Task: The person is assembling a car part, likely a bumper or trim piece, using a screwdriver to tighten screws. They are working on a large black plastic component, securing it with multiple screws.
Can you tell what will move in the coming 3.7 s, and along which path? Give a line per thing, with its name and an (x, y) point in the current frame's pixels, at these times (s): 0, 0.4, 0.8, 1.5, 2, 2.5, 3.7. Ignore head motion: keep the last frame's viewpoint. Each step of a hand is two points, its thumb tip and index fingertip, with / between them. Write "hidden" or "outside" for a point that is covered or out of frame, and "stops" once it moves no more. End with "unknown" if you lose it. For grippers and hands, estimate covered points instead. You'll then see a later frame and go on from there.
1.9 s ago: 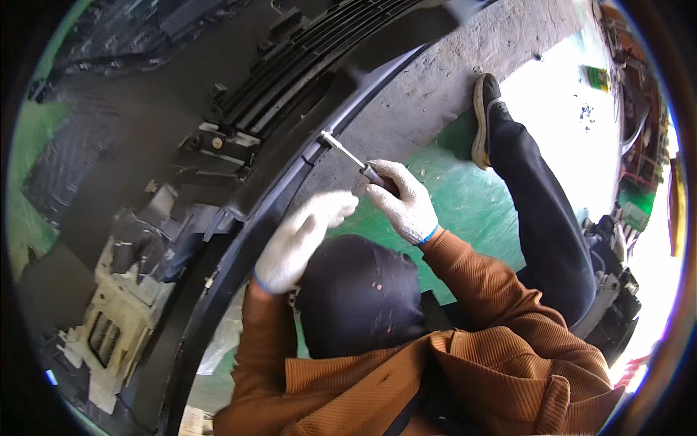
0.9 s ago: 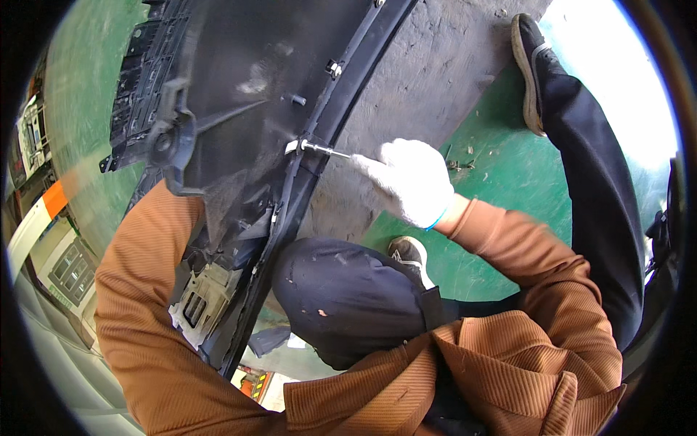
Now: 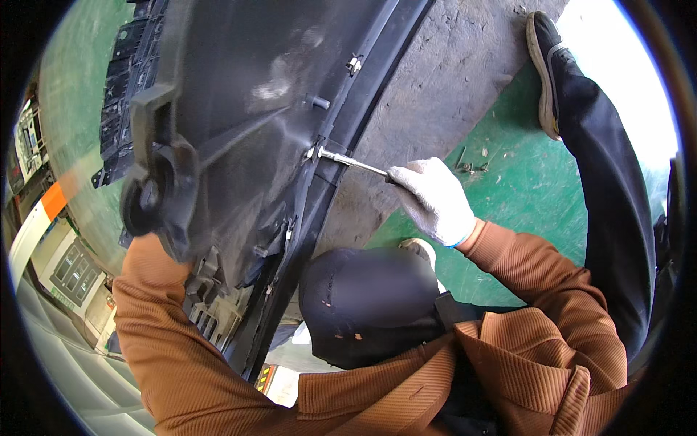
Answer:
socket screwdriver with dark handle: (389, 174) (388, 176) (402, 161) hidden hidden hidden hidden
left hand: (224, 152)/(233, 152) (234, 156)/(244, 155) (311, 134)/(320, 134) (318, 133)/(329, 128) (325, 134)/(330, 130) (327, 131)/(332, 126) (321, 134)/(328, 131)
right hand: (402, 191)/(393, 173) (407, 169)/(391, 171) (430, 177)/(431, 154) (438, 168)/(436, 145) (430, 172)/(437, 172) (423, 182)/(431, 184) (397, 166)/(415, 157)

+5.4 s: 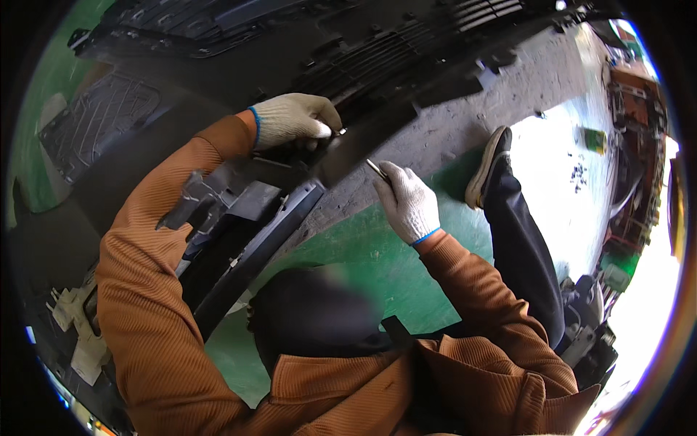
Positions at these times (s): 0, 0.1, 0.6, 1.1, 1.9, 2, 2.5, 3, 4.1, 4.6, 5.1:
socket screwdriver with dark handle: (384, 178) (372, 173) (379, 165) (385, 160) (363, 231) (348, 244) (343, 247) (333, 262) (297, 194) (331, 214) (357, 226)
small silver screw with washer: hidden hidden hidden hidden hidden hidden (299, 238) (295, 246) (269, 172) (288, 193) (294, 202)
left hand: (325, 132)/(336, 127) (325, 129)/(335, 123) (233, 40)/(243, 34) (106, 325)/(102, 227) (332, 240)/(342, 237) (325, 243)/(336, 237) (287, 238)/(294, 232) (289, 246)/(296, 239) (278, 183)/(315, 179) (309, 188)/(316, 184) (341, 221)/(353, 197)
right hand: (378, 182)/(383, 166) (379, 178)/(369, 180) (381, 170)/(380, 167) (394, 168)/(384, 171) (359, 246)/(362, 234) (342, 258)/(347, 244) (341, 257)/(344, 248) (335, 272)/(333, 268) (302, 210)/(298, 207) (348, 234)/(337, 219) (387, 227)/(361, 231)

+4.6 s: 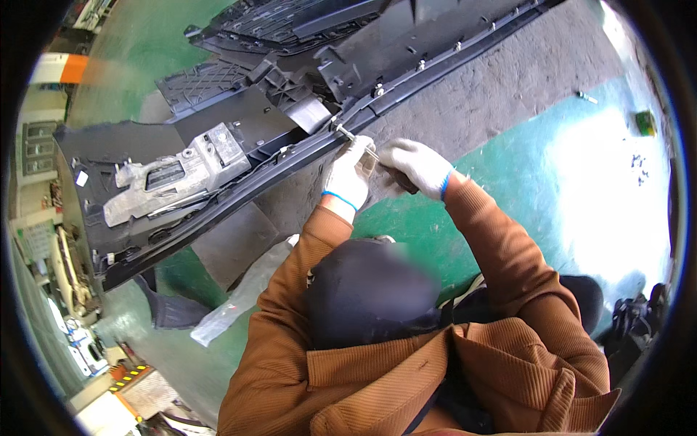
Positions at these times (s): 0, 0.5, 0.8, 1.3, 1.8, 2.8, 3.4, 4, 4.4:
socket screwdriver with dark handle: (377, 157) (400, 168) (400, 168) (400, 171) (400, 171) (400, 166) (401, 162) (399, 166) (389, 166)
left hand: (360, 140)/(367, 138) (383, 157)/(395, 143) (401, 166)/(397, 155) (398, 164)/(398, 148) (399, 163)/(396, 156) (397, 156)/(396, 146) (395, 157)/(395, 143) (394, 157)/(391, 150) (385, 158)/(386, 152)
right hand: (386, 160)/(382, 159) (428, 170)/(405, 176) (419, 180)/(410, 174) (422, 177)/(403, 180) (417, 175)/(407, 173) (416, 168)/(409, 165) (426, 163)/(410, 169) (426, 151)/(411, 169) (460, 186)/(468, 180)

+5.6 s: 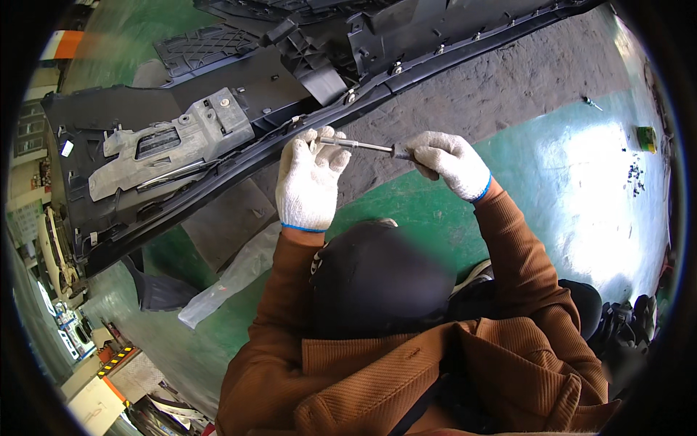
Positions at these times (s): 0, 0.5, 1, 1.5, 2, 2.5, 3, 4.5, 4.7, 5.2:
socket screwdriver with dark handle: (394, 150) (372, 177) (341, 177) (330, 179) (320, 178) (323, 180) (325, 184) (339, 172) (335, 172) (347, 180)
small silver screw with washer: (316, 140) (314, 139) (299, 130) (299, 128) (292, 126) (293, 127) (292, 128) (303, 127) stops
left hand: (293, 147)/(309, 135) (300, 141)/(333, 135) (288, 134)/(330, 143) (289, 157)/(294, 160) (294, 157)/(307, 148) (298, 159)/(304, 160) (321, 170)/(332, 164) (276, 127)/(285, 111) (281, 124)/(288, 111) (288, 124)/(294, 112)
right hand: (420, 155)/(407, 158) (392, 184)/(375, 187) (357, 191)/(348, 198) (346, 180)/(330, 189) (343, 166)/(320, 179) (334, 193)/(326, 199) (337, 203)/(326, 204) (346, 205)/(352, 177) (346, 206)/(349, 185) (362, 190)/(354, 188)

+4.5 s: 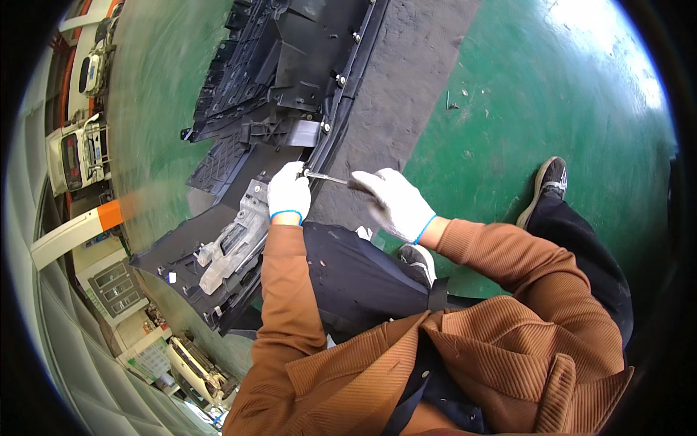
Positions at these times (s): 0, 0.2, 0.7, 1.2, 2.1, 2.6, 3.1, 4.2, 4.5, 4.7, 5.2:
right hand: (370, 201)/(361, 180) (368, 201)/(363, 186) (375, 183)/(370, 185) (377, 180)/(369, 189) (371, 190)/(361, 173) (373, 194)/(365, 175) (373, 196)/(362, 177) (368, 184)/(364, 166) (372, 188)/(366, 176) stops

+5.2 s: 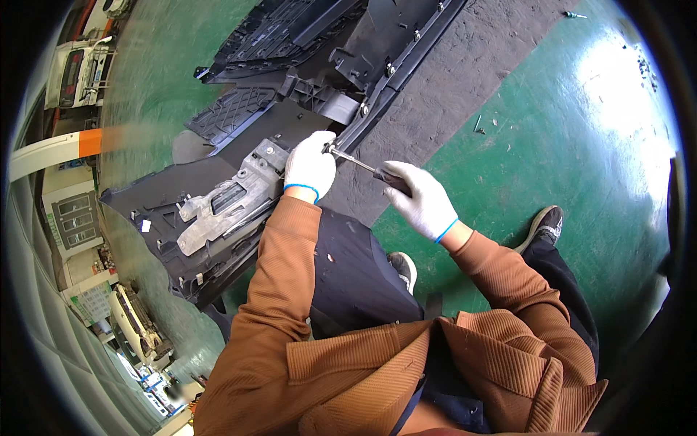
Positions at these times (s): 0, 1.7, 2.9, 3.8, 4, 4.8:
socket screwdriver with dark handle: (376, 172) (384, 166) (370, 165) (479, 123) (475, 118) (335, 314)
left hand: (324, 151)/(328, 137) (268, 248)/(279, 228) (287, 212)/(298, 189) (306, 256)/(306, 249) (304, 293)/(305, 285) (311, 311)/(322, 299)
right hand: (395, 184)/(389, 172) (396, 177)/(389, 157) (377, 177)/(382, 167) (482, 128)/(484, 124) (474, 127)/(476, 124) (331, 340)/(330, 323)

